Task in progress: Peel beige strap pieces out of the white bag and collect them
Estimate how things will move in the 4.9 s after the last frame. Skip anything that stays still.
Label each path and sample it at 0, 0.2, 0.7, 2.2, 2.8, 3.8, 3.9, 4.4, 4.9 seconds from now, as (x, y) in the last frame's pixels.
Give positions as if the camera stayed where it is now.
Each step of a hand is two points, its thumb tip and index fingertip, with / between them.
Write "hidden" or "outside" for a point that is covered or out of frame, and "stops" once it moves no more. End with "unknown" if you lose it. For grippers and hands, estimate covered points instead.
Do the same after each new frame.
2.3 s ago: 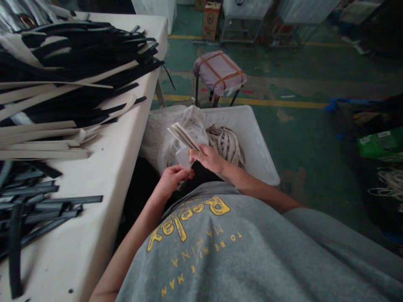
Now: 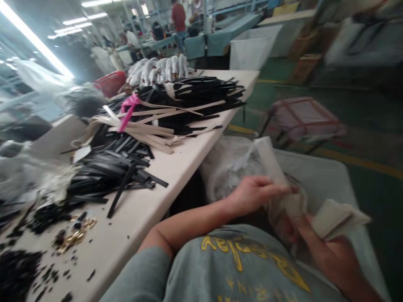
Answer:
bunch of beige straps: (337, 221) (348, 224) (355, 232) (320, 209) (299, 216) (276, 209) (272, 212) (337, 231) (326, 264)
beige strap: (286, 197) (309, 200) (330, 197) (314, 191) (297, 181) (292, 221) (286, 227) (306, 219) (284, 174)
clear plastic sleeve: (269, 161) (295, 164) (334, 180) (311, 184) (298, 178) (294, 194) (297, 198) (305, 215) (284, 174)
left hand: (299, 190)/(299, 193) (322, 192)/(322, 202) (350, 225)/(332, 233) (317, 206)/(303, 202) (304, 199)/(293, 191) (299, 208)/(289, 203) (299, 216)/(290, 210) (306, 199)/(310, 221) (284, 135)/(283, 137)
right hand: (292, 217)/(284, 223) (307, 214)/(294, 223) (329, 226)/(307, 234) (308, 212)/(289, 218) (298, 217)/(282, 223) (295, 212)/(286, 198) (289, 213)/(279, 201) (319, 226)/(310, 236) (319, 270)/(327, 293)

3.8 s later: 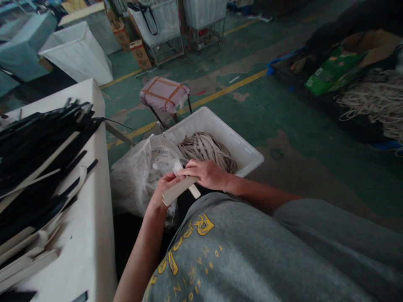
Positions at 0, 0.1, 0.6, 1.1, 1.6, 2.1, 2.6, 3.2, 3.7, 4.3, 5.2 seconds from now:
bunch of beige straps: (179, 190) (180, 193) (201, 173) (226, 180) (160, 155) (161, 135) (171, 177) (231, 93) (209, 110) (184, 150) (163, 178)
beige strap: (191, 186) (192, 193) (192, 178) (166, 160) (178, 216) (168, 197) (178, 185) (204, 164) hidden hidden hidden
clear plastic sleeve: (178, 169) (181, 169) (190, 177) (166, 160) (178, 216) (171, 210) (178, 186) (204, 179) hidden hidden hidden
left hand: (184, 177)/(183, 175) (188, 182)/(186, 180) (186, 164)/(200, 172) (131, 138)/(135, 138) (144, 182)/(163, 177) (174, 191)/(180, 195) (181, 188)/(188, 190) (173, 187)/(174, 181) (164, 194)/(161, 187) (169, 191)/(170, 191) (154, 230)/(158, 228)
right hand: (188, 179)/(178, 176) (187, 183)/(178, 180) (191, 183)/(199, 188) (226, 188)/(236, 193) (154, 177)/(173, 183) (153, 168)/(157, 160) (168, 179)/(176, 182) (215, 108)/(214, 118) (207, 120)/(211, 126) (186, 157)/(186, 171) (165, 194)/(165, 195)

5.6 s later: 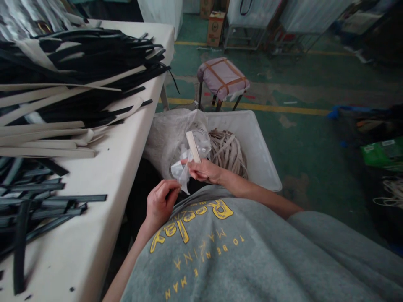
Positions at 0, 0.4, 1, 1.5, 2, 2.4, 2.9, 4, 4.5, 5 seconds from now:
bunch of beige straps: (194, 148) (193, 130) (237, 89) (196, 116) (181, 136) (197, 146) (194, 164) (215, 163) (243, 152) (234, 157)
beige strap: hidden hidden hidden hidden hidden hidden hidden (194, 140) (240, 124) (239, 125)
clear plastic sleeve: (181, 174) (183, 169) (196, 146) (177, 145) (188, 164) (168, 151) (168, 148) (186, 124) (244, 114) (244, 123)
left hand: (178, 188)/(180, 189) (177, 178)/(171, 169) (181, 178)/(183, 180) (175, 159)/(176, 161) (192, 170)/(193, 172) (173, 156)/(173, 161) (173, 147)/(175, 153) (208, 152)/(204, 152) (247, 144)/(241, 146) (247, 141)/(239, 142)
right hand: (184, 165)/(183, 170) (182, 150)/(185, 158) (220, 75)/(215, 88) (192, 127)/(196, 136) (180, 147)/(184, 153) (196, 157)/(195, 170) (192, 175)/(198, 183) (211, 164)/(210, 174) (241, 155)/(231, 166) (236, 156)/(228, 165)

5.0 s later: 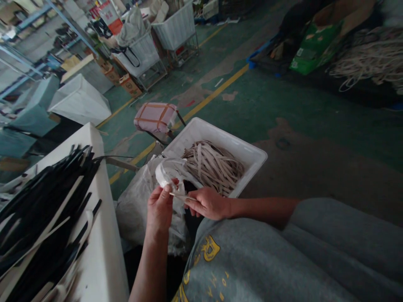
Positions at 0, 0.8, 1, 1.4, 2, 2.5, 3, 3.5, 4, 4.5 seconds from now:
bunch of beige straps: (183, 197) (184, 197) (178, 204) (178, 204) (177, 214) (184, 253) (183, 205) (211, 196) (137, 189) (150, 204)
beige strap: (162, 174) (163, 180) (159, 184) (161, 187) (167, 203) (166, 219) (169, 209) (150, 209) (175, 268) (179, 215)
clear plastic sleeve: (161, 173) (161, 176) (158, 183) (161, 187) (163, 199) (164, 216) (167, 209) (150, 209) (175, 268) (179, 215)
left hand: (173, 186)/(174, 186) (171, 192)/(173, 190) (165, 192)/(167, 192) (169, 196)/(171, 195) (163, 204)/(171, 202) (166, 209)/(174, 210) (143, 207)/(156, 198) (96, 203)/(104, 196) (154, 227)/(168, 227) (165, 205)/(174, 199)
right hand: (181, 198)/(186, 207) (180, 202)/(185, 210) (181, 207)/(187, 214) (180, 209)/(186, 216) (177, 202)/(167, 200) (175, 226)/(166, 235) (177, 217)/(177, 220) (210, 207)/(219, 210) (126, 211)/(134, 212) (147, 211)/(153, 211)

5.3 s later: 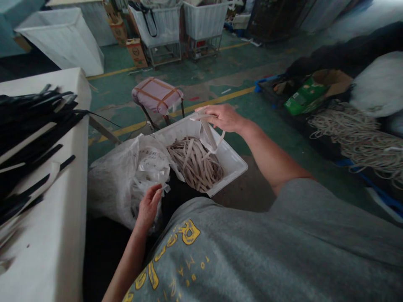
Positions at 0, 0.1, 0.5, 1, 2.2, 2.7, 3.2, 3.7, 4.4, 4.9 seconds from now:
bunch of beige straps: (201, 117) (200, 116) (217, 112) (168, 167) (164, 176) (166, 176) (169, 188) (171, 178) (166, 189) (162, 193)
clear plastic sleeve: hidden hidden hidden hidden (162, 186) (158, 193) (155, 196) (151, 192) (147, 181) (152, 187)
left hand: (160, 190)/(161, 186) (157, 193)/(158, 189) (152, 195)/(151, 191) (151, 213)/(152, 208) unknown
right hand: (200, 118)/(198, 118) (202, 120)/(199, 119) (207, 122)/(200, 131) (169, 171)/(167, 173) (166, 188)/(169, 188) (162, 196)/(168, 196) (164, 201)/(171, 202) (164, 191)/(173, 201) (160, 200)/(174, 214) (161, 202)/(170, 218)

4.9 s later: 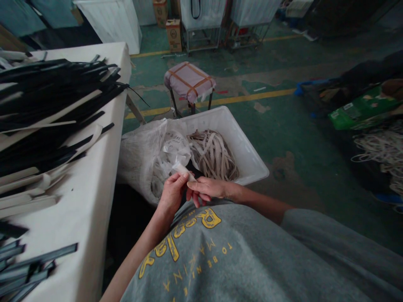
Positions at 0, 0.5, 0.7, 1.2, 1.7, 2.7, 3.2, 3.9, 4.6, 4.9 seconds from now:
bunch of beige straps: (188, 176) (166, 177) (154, 170) (157, 183) (159, 172) (228, 160) (218, 152) (216, 151) (213, 158) (212, 166)
clear plastic sleeve: (179, 168) (142, 159) (127, 148) (121, 152) (143, 138) (226, 147) (215, 138) (214, 142) (213, 152) (208, 153)
left hand: (186, 173)/(187, 175) (174, 181)/(173, 181) (170, 187)/(169, 187) (137, 179)/(144, 170) (167, 180)/(165, 181) (234, 166)/(228, 173) (224, 162)/(220, 167) (223, 161)/(217, 168) (219, 164)/(216, 170) (216, 164)/(212, 167)
right hand: (186, 184)/(190, 201) (187, 193)/(188, 202) (184, 194)/(185, 204) (187, 200)/(188, 211) (187, 196)/(195, 202) (226, 178)/(225, 191) (219, 173)/(216, 185) (214, 172)/(212, 182) (211, 173)/(209, 184) (211, 175)/(209, 186)

